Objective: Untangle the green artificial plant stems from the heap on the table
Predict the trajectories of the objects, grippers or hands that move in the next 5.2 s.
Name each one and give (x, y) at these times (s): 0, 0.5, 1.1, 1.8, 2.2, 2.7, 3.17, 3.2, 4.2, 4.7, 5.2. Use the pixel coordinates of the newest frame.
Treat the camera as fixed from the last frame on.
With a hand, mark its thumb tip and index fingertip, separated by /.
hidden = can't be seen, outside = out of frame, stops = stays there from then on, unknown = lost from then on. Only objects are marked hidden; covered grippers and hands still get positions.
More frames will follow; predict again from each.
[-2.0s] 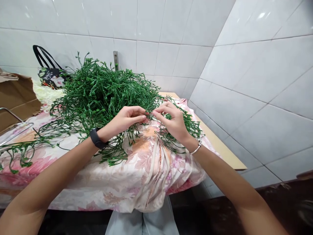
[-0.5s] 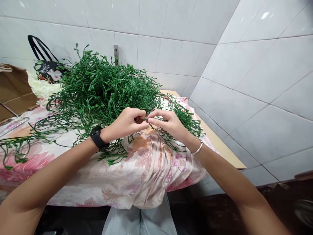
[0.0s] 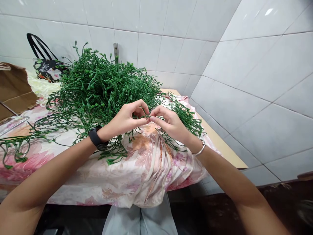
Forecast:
green artificial stem sprig: (142, 121) (143, 122) (142, 123) (131, 116) (137, 117) (142, 120) (143, 112) (142, 112) (142, 119) (143, 122) (143, 123)
left hand: (150, 119)/(147, 116) (151, 119)/(150, 120) (146, 114)/(136, 121) (134, 106)/(141, 108) (146, 115)/(146, 105) (149, 115)/(147, 113) (145, 110)/(145, 111) (145, 110)/(146, 110) (150, 120)/(149, 123) (152, 122)/(148, 124) (151, 122)/(145, 128)
right hand: (151, 117)/(151, 118) (152, 118)/(152, 119) (152, 119)/(164, 127) (163, 128)/(162, 128) (158, 127)/(159, 124) (151, 120)/(153, 121) (163, 109)/(157, 109) (163, 109)/(158, 110) (158, 115)/(156, 115) (151, 123)/(151, 116) (152, 122)/(156, 126)

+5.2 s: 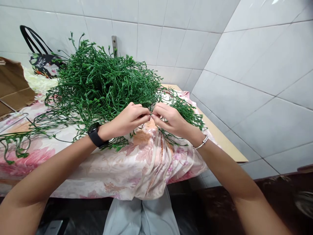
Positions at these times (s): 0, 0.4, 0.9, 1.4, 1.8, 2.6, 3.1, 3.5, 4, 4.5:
green artificial stem sprig: (144, 117) (134, 113) (133, 109) (136, 110) (142, 116) (134, 115) (144, 114) (143, 117) (143, 123) (143, 122)
left hand: (152, 116)/(146, 123) (140, 102)/(138, 111) (134, 99)/(140, 98) (145, 103)/(145, 101) (152, 115)/(152, 112) (148, 110)/(140, 107) (153, 116)/(151, 102) (152, 116)/(149, 119) (151, 119)/(148, 122) (150, 114)/(143, 121)
right hand: (153, 116)/(157, 121) (173, 96)/(175, 104) (172, 109)/(173, 115) (169, 114)/(164, 107) (155, 116)/(154, 113) (172, 99)/(173, 91) (157, 113)/(156, 109) (155, 115)/(154, 118) (153, 120)/(158, 125) (153, 116)/(159, 124)

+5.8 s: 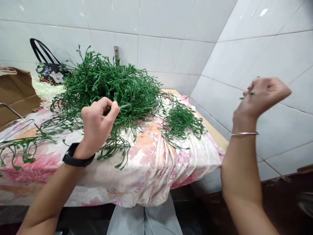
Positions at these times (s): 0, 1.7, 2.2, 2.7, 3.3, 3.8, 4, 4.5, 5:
green artificial stem sprig: (115, 131) hidden hidden (130, 132) (140, 117) (137, 117) (135, 119) (142, 119) (142, 117)
left hand: (125, 103)/(122, 113) (157, 126)/(165, 122) (129, 112)/(130, 105) (154, 105)/(148, 111) (150, 103)/(152, 107) (146, 105)/(146, 103) (145, 104)/(143, 104) (155, 111)/(151, 110) (155, 110)/(149, 102)

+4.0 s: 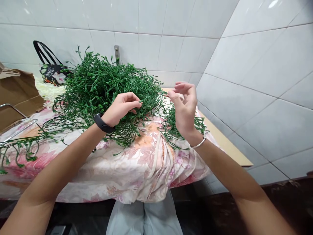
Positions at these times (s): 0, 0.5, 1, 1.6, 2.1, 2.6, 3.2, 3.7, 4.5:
green artificial stem sprig: (133, 119) (139, 119) (139, 117) (137, 116) (140, 118) (140, 118) (142, 118) (140, 121) (129, 118)
left hand: (143, 104)/(140, 104) (151, 111)/(148, 110) (151, 110)/(146, 102) (140, 106)/(145, 103) (148, 110)/(148, 111) (148, 107)/(145, 110) (147, 105)/(144, 108) (148, 116)/(143, 118) (134, 101)/(136, 103)
right hand: (169, 90)/(174, 88) (150, 105)/(152, 108) (149, 111)/(151, 109) (153, 107)/(158, 108) (150, 117)/(147, 116) (150, 113)/(148, 115) (149, 110)/(157, 118) (152, 117)/(150, 118) (165, 99)/(166, 104)

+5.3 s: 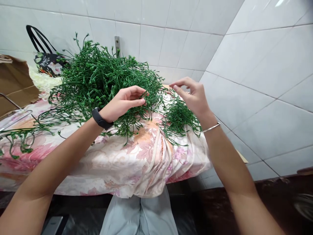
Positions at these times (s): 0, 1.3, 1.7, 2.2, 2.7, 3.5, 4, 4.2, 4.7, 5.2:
green artificial stem sprig: (136, 112) (141, 113) (142, 113) (144, 114) (146, 114) (146, 114) (130, 117) (131, 117) (130, 113) (129, 115)
single green plastic stem: hidden (157, 106) (157, 108) (159, 109) (161, 106) (160, 108) (169, 92) (175, 100) hidden hidden
left hand: (146, 102)/(148, 95) (148, 109)/(150, 107) (148, 110)/(150, 107) (150, 113)/(148, 112) (152, 111)/(146, 114) (148, 109)/(143, 114) (140, 98)/(137, 103) (143, 103)/(140, 106) (133, 99)/(140, 104) (135, 101)/(137, 101)
right hand: (174, 87)/(170, 88) (149, 113)/(149, 110) (150, 111)/(151, 114) (151, 114)/(151, 117) (155, 112)/(163, 117) (154, 113)/(164, 117) (173, 94)/(171, 101) (176, 101)/(174, 105) (175, 105)/(177, 105) (174, 98)/(170, 99)

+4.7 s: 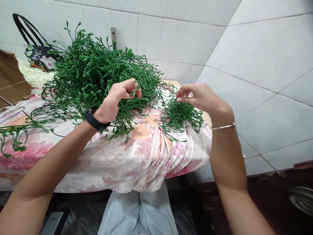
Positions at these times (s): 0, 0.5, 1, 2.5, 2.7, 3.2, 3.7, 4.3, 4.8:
green artificial stem sprig: (127, 108) (126, 110) (138, 109) (138, 109) (138, 109) (138, 111) (138, 114) (137, 116) (136, 116)
left hand: (129, 93)/(137, 98) (132, 95)/(134, 95) (148, 104)/(146, 99) (143, 104)/(147, 104) (141, 102)/(146, 102) (139, 106)/(145, 107) (147, 105)/(144, 112) (148, 112)/(144, 117) (145, 111)/(140, 115)
right hand: (174, 100)/(176, 100) (173, 92)/(169, 93) (147, 106)/(146, 106) (154, 101)/(158, 103) (153, 101)/(155, 104) (152, 105)/(156, 106) (147, 110)/(151, 107) (149, 113)/(148, 110) (146, 115)/(149, 123)

